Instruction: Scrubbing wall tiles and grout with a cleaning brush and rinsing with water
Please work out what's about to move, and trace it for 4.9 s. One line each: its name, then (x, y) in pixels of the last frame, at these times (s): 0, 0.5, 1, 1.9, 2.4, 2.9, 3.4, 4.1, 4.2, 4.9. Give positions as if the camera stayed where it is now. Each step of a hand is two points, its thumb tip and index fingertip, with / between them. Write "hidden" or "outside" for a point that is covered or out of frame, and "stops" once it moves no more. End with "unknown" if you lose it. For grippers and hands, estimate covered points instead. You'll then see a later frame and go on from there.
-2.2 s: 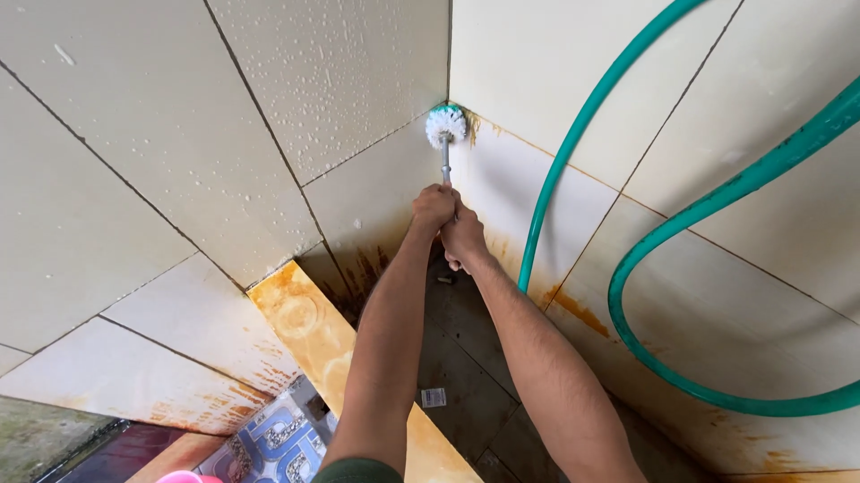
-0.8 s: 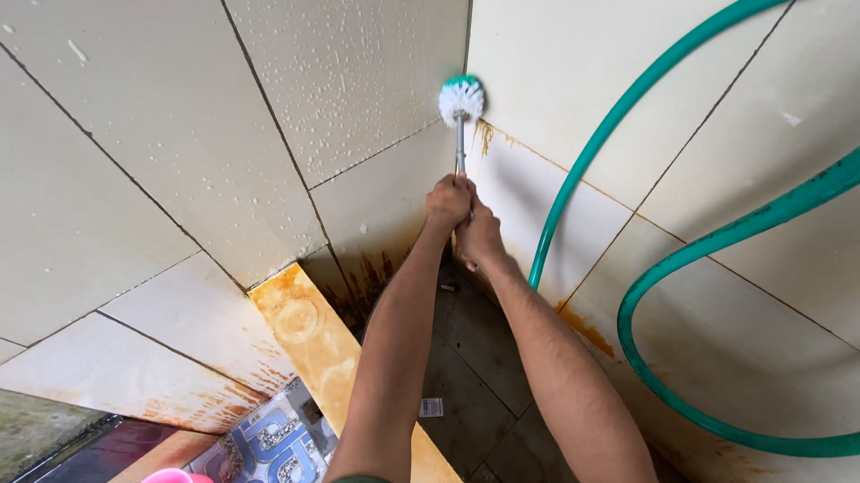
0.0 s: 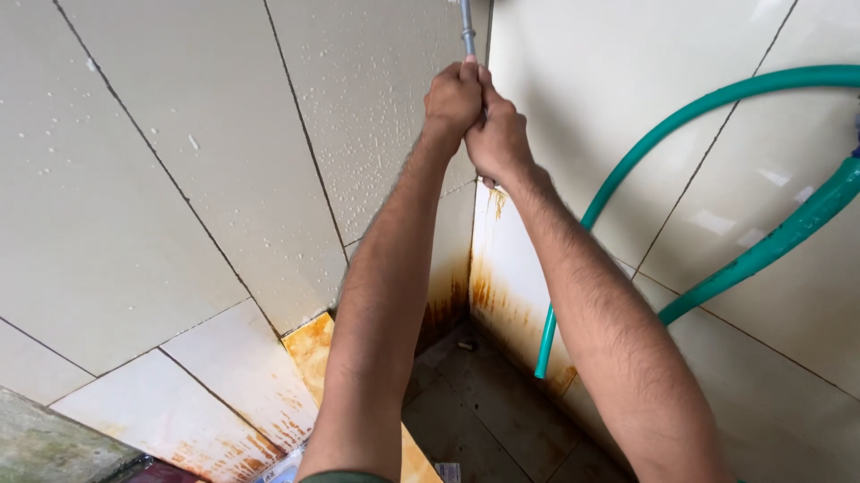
green and white cleaning brush with gray handle: (468, 34) (434, 216) (407, 186) (378, 282) (294, 81) (436, 87) (416, 225) (289, 60) (325, 46) (466, 80)
left hand: (471, 59)/(475, 76) (438, 237)/(439, 246) (413, 207)/(416, 219) (390, 300)/(393, 305) (308, 118)/(328, 140) (438, 107)/(442, 123) (423, 248)/(423, 257) (301, 93)/(324, 119) (331, 75)/(348, 103) (462, 96)/(467, 112)
right hand: (474, 113)/(483, 60) (441, 280)/(445, 241) (416, 254)/(420, 214) (396, 358)/(399, 308) (336, 190)/(334, 125) (437, 160)/(448, 112) (430, 289)/(431, 252) (323, 162)/(323, 97) (342, 144)/(351, 87) (452, 142)/(473, 109)

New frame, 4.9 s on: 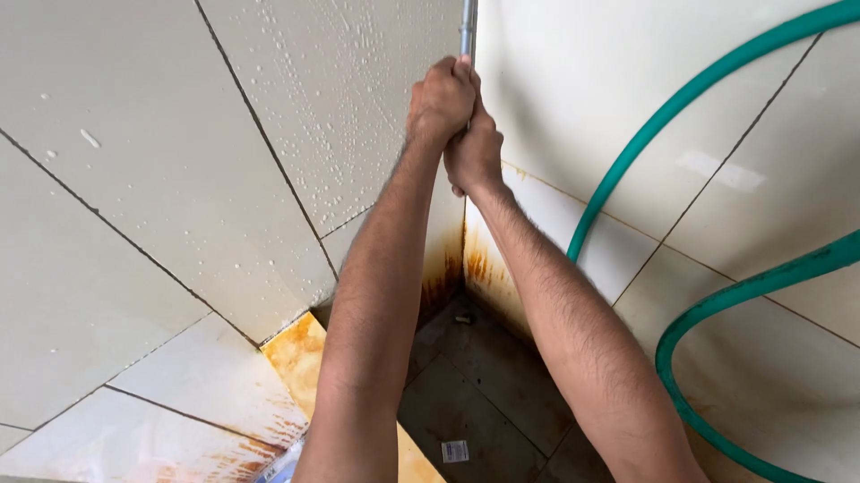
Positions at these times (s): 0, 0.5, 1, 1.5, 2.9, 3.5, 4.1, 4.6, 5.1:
green and white cleaning brush with gray handle: (466, 30) (449, 183) (412, 236) outside (265, 126) (383, 233) (377, 137) (411, 190) outside
left hand: (462, 52)/(467, 73) (450, 203)/(446, 210) (420, 254)/(419, 264) (249, 50)/(278, 88) (284, 163)/(306, 183) (394, 253)/(396, 263) (386, 163)/(391, 173) (419, 216)/(419, 227) (444, 4)/(449, 26)
right hand: (453, 115)/(477, 68) (439, 242)/(454, 203) (426, 302)/(428, 260) (275, 152)/(269, 53) (311, 250)/(308, 174) (407, 317)/(408, 266) (400, 230)/(399, 169) (422, 281)/(422, 223) (448, 59)/outside

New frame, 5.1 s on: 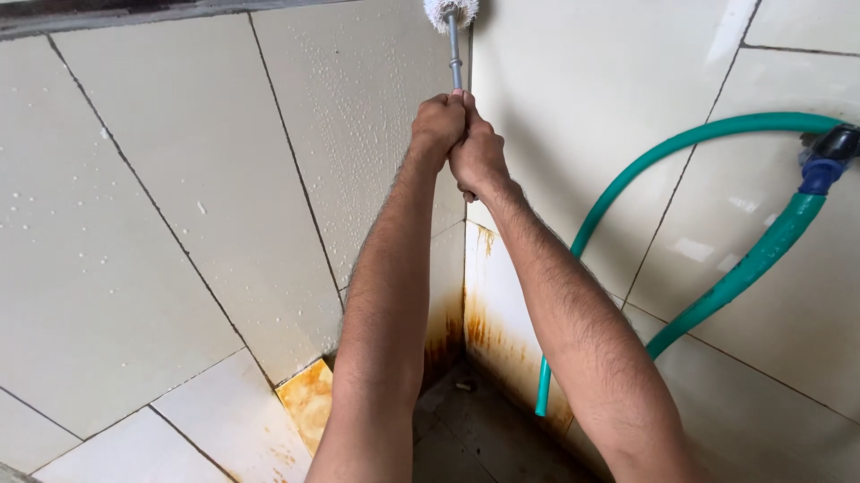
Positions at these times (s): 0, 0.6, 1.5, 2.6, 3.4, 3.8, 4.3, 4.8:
green and white cleaning brush with gray handle: (456, 63) (466, 195) (459, 65) (384, 320) (359, 171) (405, 272) (397, 112) (421, 213)
left hand: (458, 91)/(461, 103) (465, 213)/(461, 220) (464, 98)/(470, 113) (399, 339)/(406, 348) (370, 204)/(378, 213) (413, 292)/(419, 298) (405, 143)/(411, 157) (427, 236)/(430, 243)
right hand: (460, 125)/(469, 90) (463, 243)/(471, 212) (475, 137)/(473, 90) (415, 381)/(406, 337) (383, 250)/(382, 203) (421, 329)/(422, 289) (410, 187)/(417, 138) (430, 275)/(434, 235)

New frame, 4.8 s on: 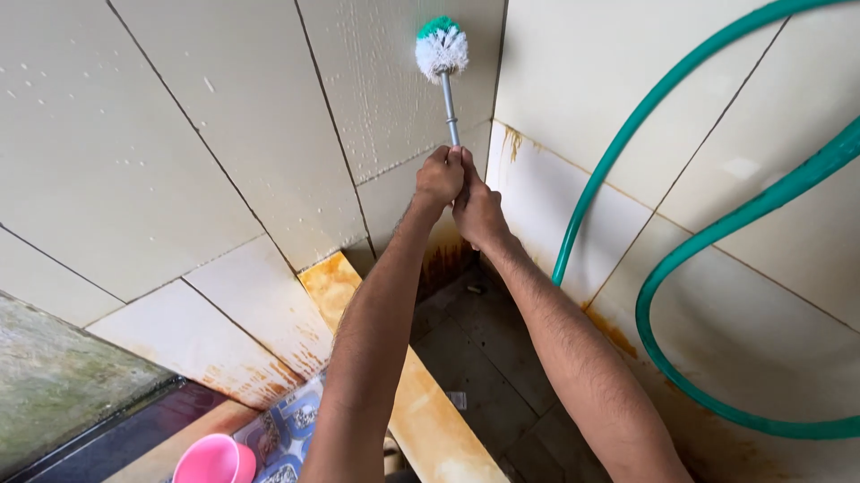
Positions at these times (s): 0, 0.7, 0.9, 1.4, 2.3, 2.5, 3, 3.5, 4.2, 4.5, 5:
green and white cleaning brush with gray handle: (451, 121) (482, 16) outside (512, 107) (449, 223) (465, 193) (472, 182) (414, 233) (484, 153) (471, 11) (435, 120)
left hand: (456, 147)/(458, 156) (484, 49)/(484, 62) (506, 7)/(505, 20) (510, 130)/(507, 139) (458, 239)/(458, 256) (472, 209)/(473, 225) (474, 200)/(469, 210) (427, 247)/(430, 264) (484, 168)/(479, 178) (471, 41)/(472, 55) (438, 146)/(439, 158)
right hand: (457, 188)/(465, 145) (477, 93)/(494, 45) (503, 42)/(523, 15) (498, 164)/(517, 128) (460, 271)/(462, 240) (472, 240)/(475, 215) (474, 225)/(474, 208) (436, 278)/(430, 248) (480, 196)/(485, 167) (468, 86)/(480, 39) (436, 186)/(443, 140)

